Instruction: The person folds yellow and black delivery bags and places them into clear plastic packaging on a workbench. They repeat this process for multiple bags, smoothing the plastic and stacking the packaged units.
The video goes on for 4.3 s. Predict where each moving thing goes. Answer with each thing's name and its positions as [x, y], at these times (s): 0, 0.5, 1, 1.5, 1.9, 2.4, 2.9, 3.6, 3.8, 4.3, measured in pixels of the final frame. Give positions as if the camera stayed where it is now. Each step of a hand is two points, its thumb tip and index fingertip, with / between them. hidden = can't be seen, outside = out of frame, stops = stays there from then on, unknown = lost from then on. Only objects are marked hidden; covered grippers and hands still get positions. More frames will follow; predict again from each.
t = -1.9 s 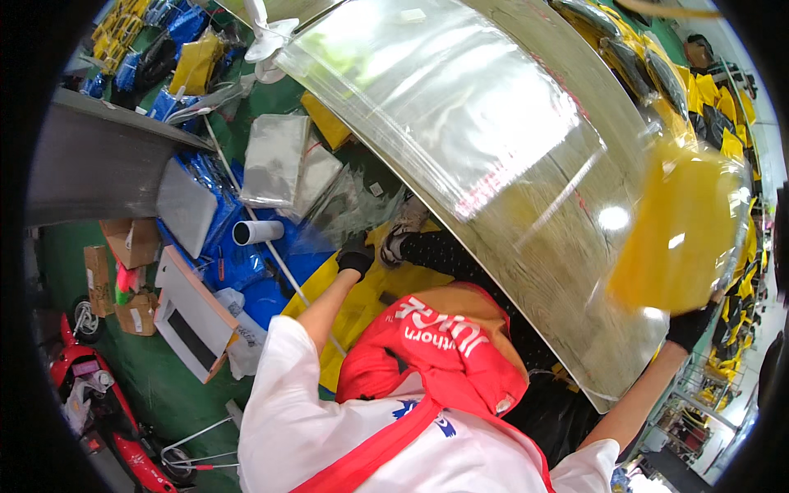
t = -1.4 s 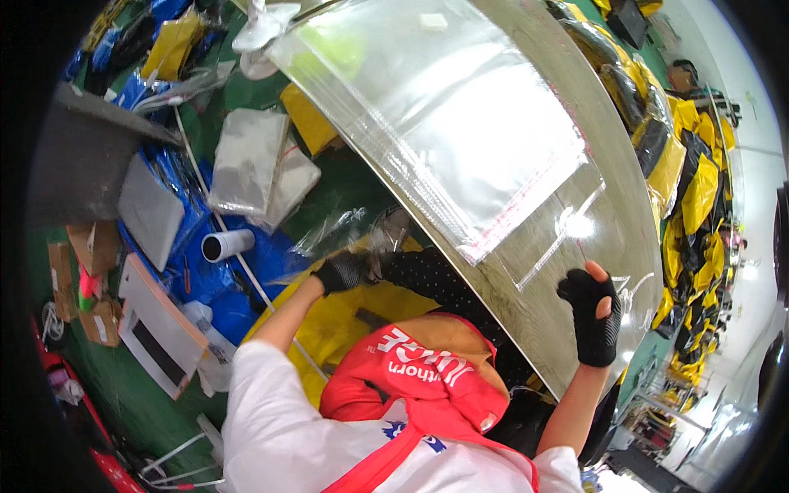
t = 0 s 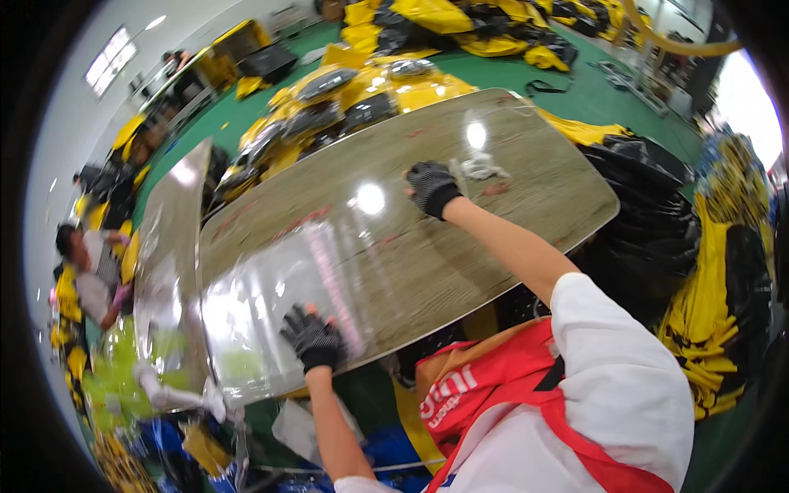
yellow and black delivery bag: [616, 150] [616, 150] [616, 150] [616, 150] [614, 144] [629, 148] [632, 245] [465, 224] [475, 222] [465, 213]
crumpled white rag: [483, 168] [462, 164] [441, 164] [416, 165] stops
thin adhesive backing strip: [457, 176] [454, 135] [462, 112] [524, 144] hidden hidden hidden hidden hidden hidden
left hand: [330, 323]/[308, 308] [439, 200]/[411, 159] [625, 262]/[626, 245] [466, 145]/[438, 136] [633, 295]/[641, 283] [465, 170]/[451, 153] [557, 199]/[549, 195] [319, 321]/[310, 310] [308, 269]/[322, 273] [295, 294]/[288, 287]
right hand: [402, 190]/[402, 168] [460, 180]/[455, 164] [476, 132]/[478, 135] [543, 202]/[530, 178] [580, 152]/[584, 146] [626, 164]/[626, 158] [583, 375]/[570, 371] [540, 265]/[539, 256] [529, 194]/[526, 182] [548, 108]/[562, 95]

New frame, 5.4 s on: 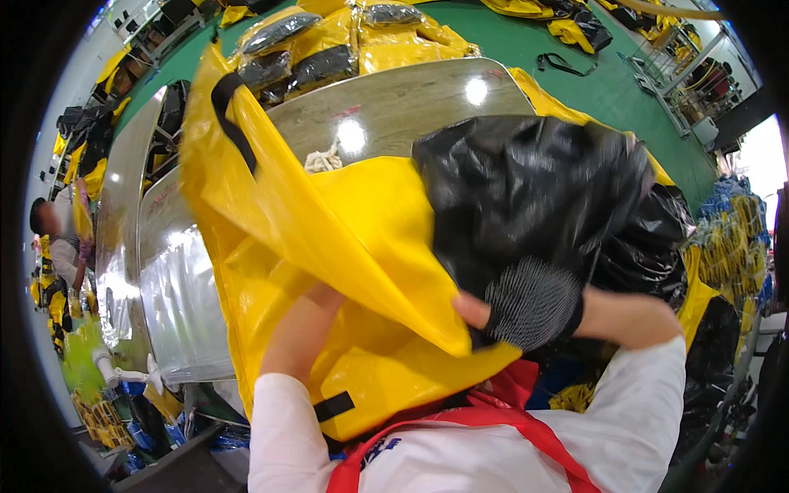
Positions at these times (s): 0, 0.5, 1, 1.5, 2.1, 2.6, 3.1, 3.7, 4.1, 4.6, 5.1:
yellow and black delivery bag: [413, 246] [424, 296] [420, 287] [417, 317] [434, 290] [409, 298] [430, 278] [437, 266] [407, 278] [355, 291] [352, 290]
left hand: [418, 236]/[422, 204] [174, 299]/[174, 287] [358, 311]/[362, 270] [464, 315]/[494, 281] [337, 334]/[350, 328] [259, 360]/[246, 351] [353, 305]/[337, 262] [515, 259]/[506, 214] [497, 242]/[489, 216] [232, 297]/[216, 287] [228, 319]/[225, 292]
right hand: [489, 312]/[460, 290] [511, 310]/[502, 294] [531, 216]/[545, 177] [496, 359]/[491, 340] [492, 227]/[493, 225] [489, 222]/[494, 216] [487, 230]/[501, 224] [570, 217]/[590, 203] [525, 291]/[524, 259] [387, 314]/[389, 256] [335, 304]/[339, 262]

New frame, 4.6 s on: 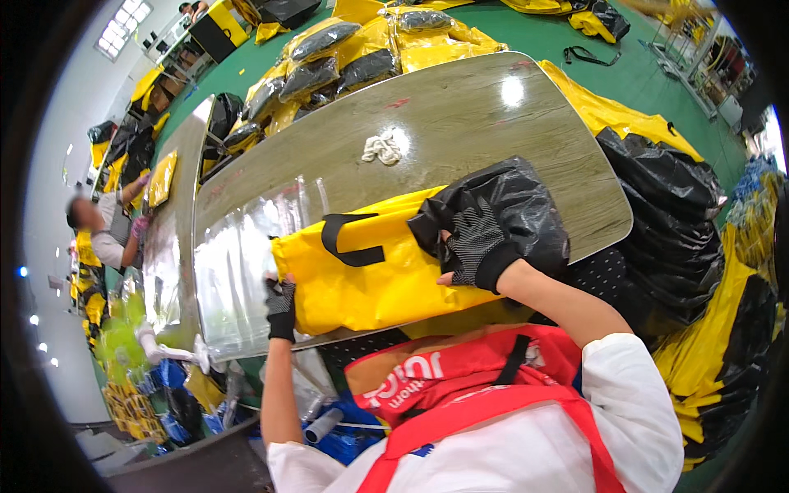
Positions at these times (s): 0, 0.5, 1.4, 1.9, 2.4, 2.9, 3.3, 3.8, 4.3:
yellow and black delivery bag: [413, 253] [408, 250] [492, 235] [492, 261] [507, 199] [519, 204] [509, 207] [520, 273] [412, 339]
clear plastic packaging bag: hidden hidden hidden hidden hidden [263, 268] [333, 229] [363, 229] [340, 234]
left hand: [291, 274]/[275, 269] [288, 288]/[285, 268] [526, 217]/[528, 185] [488, 216]/[485, 180] [477, 230]/[457, 219] [349, 184]/[343, 173] [396, 269]/[392, 244] [399, 263]/[401, 246] [382, 315]/[384, 287]
right hand: [442, 276]/[443, 223] [393, 270]/[397, 230] [485, 338]/[475, 306] [541, 289]/[534, 265] [559, 221]/[549, 214] [569, 226]/[560, 218] [572, 229]/[559, 220] [583, 272]/[574, 252] [484, 242]/[480, 245]

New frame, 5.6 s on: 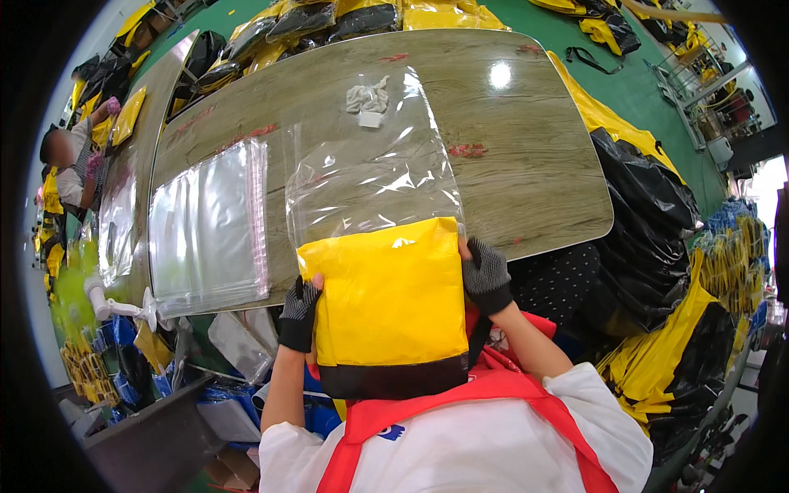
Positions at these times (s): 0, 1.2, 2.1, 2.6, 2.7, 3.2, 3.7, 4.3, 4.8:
yellow and black delivery bag: [388, 308] [414, 302] [412, 314] [401, 301] [403, 300] [399, 298] [410, 211] [471, 150] [448, 136]
clear plastic packaging bag: [370, 166] [389, 203] [410, 245] [398, 252] [400, 251] [395, 263] [389, 206] [462, 125] [437, 120]
left hand: [318, 278]/[323, 270] [370, 364]/[370, 341] [354, 301]/[361, 286] [386, 376]/[377, 350] [380, 382]/[368, 353] [394, 386]/[392, 367] [444, 317]/[433, 271] [402, 228]/[333, 182] [476, 274]/[463, 247]
right hand: [462, 248]/[461, 244] [468, 269]/[461, 259] [472, 318]/[463, 283] [463, 351]/[467, 329] [466, 357]/[473, 334] [469, 383]/[476, 332] [519, 218]/[499, 215] [551, 225]/[559, 195] [577, 188]/[573, 156]

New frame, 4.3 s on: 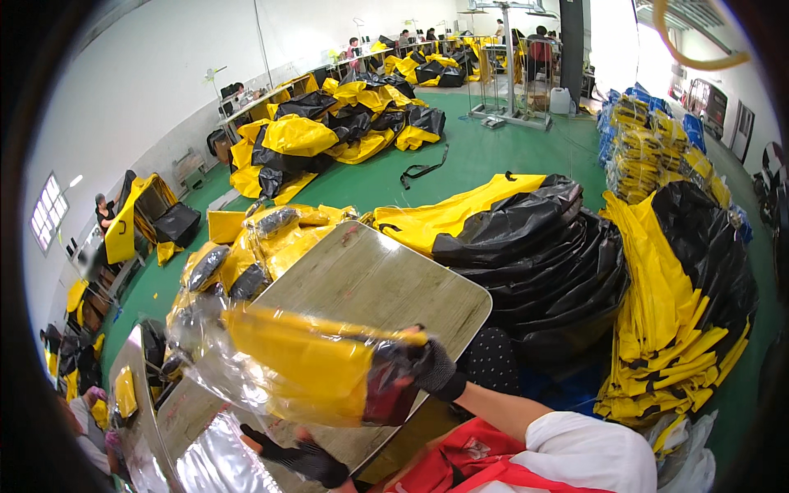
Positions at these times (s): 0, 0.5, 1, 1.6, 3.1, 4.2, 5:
yellow and black delivery bag: [320, 364] [310, 361] [324, 362] [288, 388] [360, 453] [347, 451] [225, 296]
yellow and black delivery bag: [481, 219] [481, 219] [481, 219] [481, 219] [481, 219] [481, 219] [493, 210]
clear plastic packaging bag: [296, 360] [291, 360] [324, 362] [288, 388] [360, 453] [346, 449] [227, 297]
left hand: [307, 427]/[265, 419] [389, 424]/[381, 412] [316, 406]/[272, 381] [211, 412]/[214, 391] [263, 410]/[275, 409] [272, 487]/[276, 480] [195, 370]/[220, 362]
right hand: [394, 369]/[390, 345] [382, 339]/[377, 316] [360, 362]/[361, 300] [343, 314]/[338, 315] [268, 353]/[269, 346] [406, 394]/[387, 394] [468, 209]/[476, 207]

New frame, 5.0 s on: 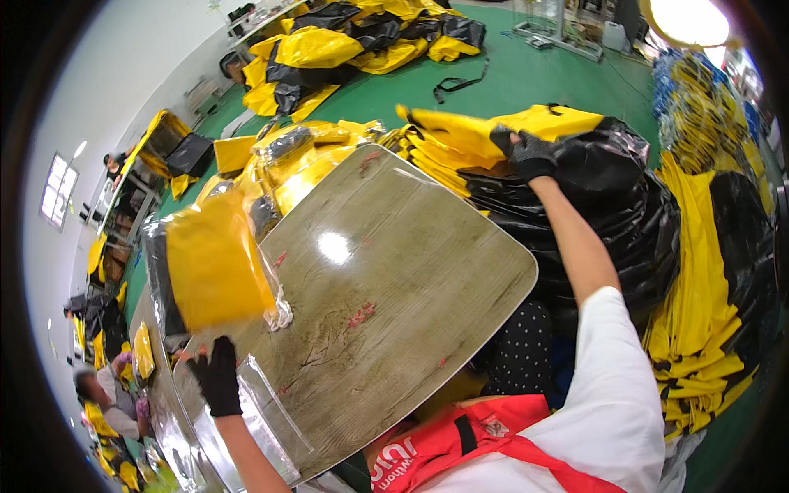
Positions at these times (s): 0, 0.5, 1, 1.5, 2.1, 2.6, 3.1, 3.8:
yellow and black delivery bag: [210, 265] [191, 331] stops
yellow and black delivery bag: [536, 142] [505, 291] [467, 303] [393, 306] [349, 332] [364, 321] [372, 319] [395, 362]
clear plastic packaging bag: [212, 265] [191, 331] stops
left hand: [191, 353]/[216, 336] [352, 244]/[361, 252] [316, 321]/[315, 314] [235, 349]/[232, 344] [242, 404]/[238, 401] [390, 359]/[377, 327] [405, 369]/[389, 332] [325, 401]/[305, 378]
right hand: [511, 143]/[520, 140] [518, 427]/[501, 398] [462, 376]/[450, 341] [491, 315]/[484, 286] [475, 239]/[487, 218] [416, 180]/[430, 158] [278, 169]/[275, 151] [446, 396]/[443, 385]

